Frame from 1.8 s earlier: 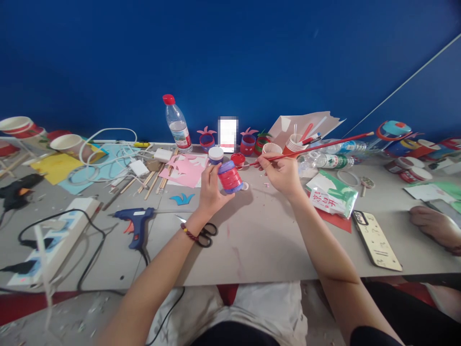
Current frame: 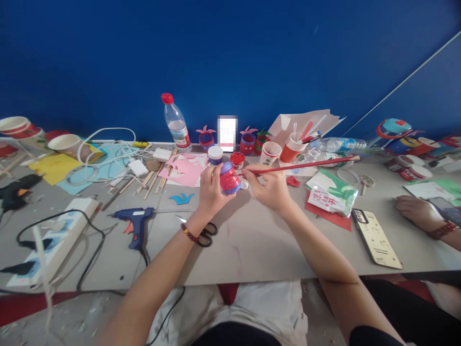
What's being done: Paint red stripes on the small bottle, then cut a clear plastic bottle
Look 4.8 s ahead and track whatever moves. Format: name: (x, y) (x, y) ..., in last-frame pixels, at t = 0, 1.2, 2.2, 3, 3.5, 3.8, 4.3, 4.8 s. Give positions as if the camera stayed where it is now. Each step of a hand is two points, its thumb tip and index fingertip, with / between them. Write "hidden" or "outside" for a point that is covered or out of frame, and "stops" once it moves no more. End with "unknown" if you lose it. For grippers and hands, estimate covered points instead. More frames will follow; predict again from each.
long red paintbrush: (297, 167) (293, 168) (291, 161) (298, 154) (295, 162) (290, 162) (305, 153) (314, 151)
right hand: (247, 171)/(241, 178) (246, 175)/(240, 182) (250, 170)/(245, 178) (255, 165)/(250, 171) (248, 173)/(243, 182) (245, 176)/(241, 184) (257, 163)/(253, 172) (260, 161)/(256, 169)

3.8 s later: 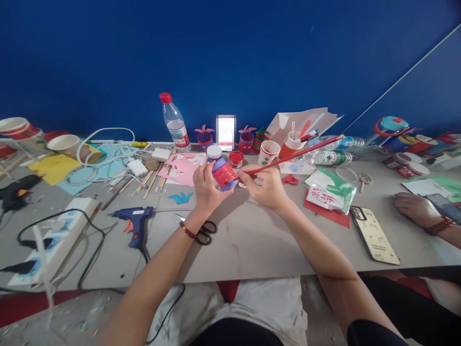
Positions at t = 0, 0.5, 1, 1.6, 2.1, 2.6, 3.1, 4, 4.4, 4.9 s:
long red paintbrush: (285, 160) (300, 150) (309, 148) (291, 156) (304, 150) (286, 183) (288, 169) (298, 177) (292, 161) (295, 156)
right hand: (242, 174)/(238, 182) (254, 161)/(250, 169) (256, 159)/(253, 167) (243, 166)/(240, 174) (254, 158)/(250, 164) (241, 173)/(236, 176) (237, 173)/(232, 178) (245, 171)/(239, 174) (243, 172)/(238, 181) (249, 165)/(244, 172)

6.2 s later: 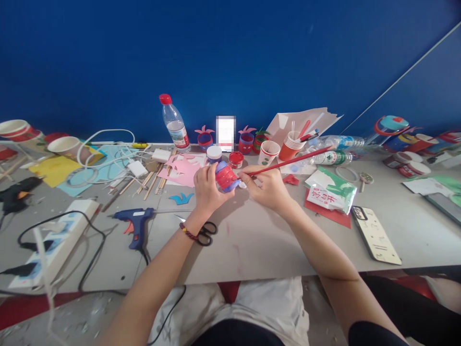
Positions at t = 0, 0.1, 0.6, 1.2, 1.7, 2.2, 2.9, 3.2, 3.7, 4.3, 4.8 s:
long red paintbrush: (284, 163) (284, 162) (288, 154) (318, 145) (301, 152) (306, 149) (299, 163) (302, 154) (308, 154) (300, 157) (299, 157)
right hand: (243, 174)/(239, 181) (242, 176)/(238, 186) (247, 168)/(243, 177) (257, 159)/(254, 166) (246, 164)/(244, 170) (255, 158)/(252, 164) (242, 171)/(238, 178) (247, 165)/(244, 174) (254, 161)/(250, 168) (246, 168)/(242, 179) (250, 167)/(245, 176)

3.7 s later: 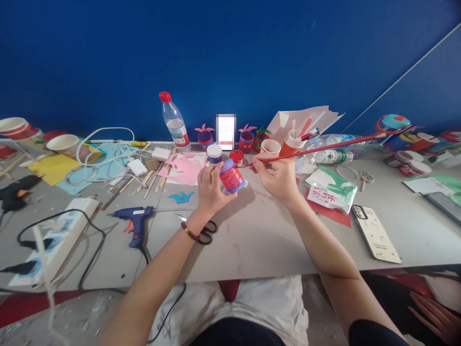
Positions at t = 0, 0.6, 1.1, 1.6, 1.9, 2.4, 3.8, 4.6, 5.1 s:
long red paintbrush: (310, 152) (302, 154) (301, 155) (287, 164) (302, 153) (287, 167) (320, 141) (301, 150) (308, 151)
right hand: (255, 159)/(251, 166) (248, 166)/(243, 177) (252, 165)/(246, 174) (242, 175)/(236, 183) (251, 164)/(246, 173) (243, 175)/(241, 183) (259, 157)/(257, 167) (247, 163)/(245, 169) (255, 158)/(251, 165)

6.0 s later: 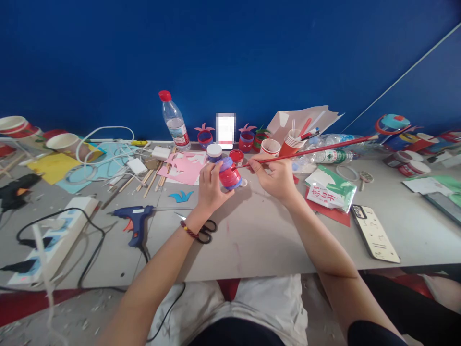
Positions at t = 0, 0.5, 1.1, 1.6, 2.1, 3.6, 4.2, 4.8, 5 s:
long red paintbrush: (305, 153) (299, 165) (300, 160) (290, 171) (285, 161) (297, 147) (307, 141) (298, 145) (298, 145)
left hand: (230, 186)/(222, 162) (232, 186)/(222, 162) (233, 185)/(221, 162) (234, 185)/(219, 162) (234, 183)/(218, 161) (230, 186)/(213, 157) (229, 186)/(214, 158) (230, 187)/(221, 162) (230, 187)/(220, 163)
right hand: (252, 161)/(246, 170) (245, 168)/(240, 173) (247, 165)/(242, 174) (243, 169)/(238, 174) (241, 171)/(236, 180) (247, 162)/(247, 171) (255, 155)/(255, 163) (249, 160)/(247, 165) (248, 159)/(247, 166)

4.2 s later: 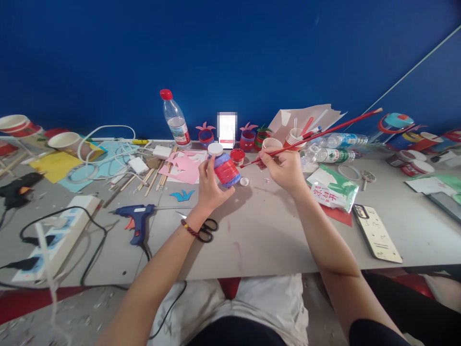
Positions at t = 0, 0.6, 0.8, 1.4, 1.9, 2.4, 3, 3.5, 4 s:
long red paintbrush: (310, 139) (301, 143) (301, 143) (305, 142) (300, 144) (300, 143) (306, 141) (289, 149) (301, 142)
right hand: (257, 153)/(257, 161) (251, 158)/(249, 164) (251, 158)/(249, 164) (255, 157)/(253, 164) (255, 159)/(249, 165) (251, 159)/(249, 165) (256, 155)/(253, 162) (246, 165)/(242, 171) (255, 156)/(253, 164)

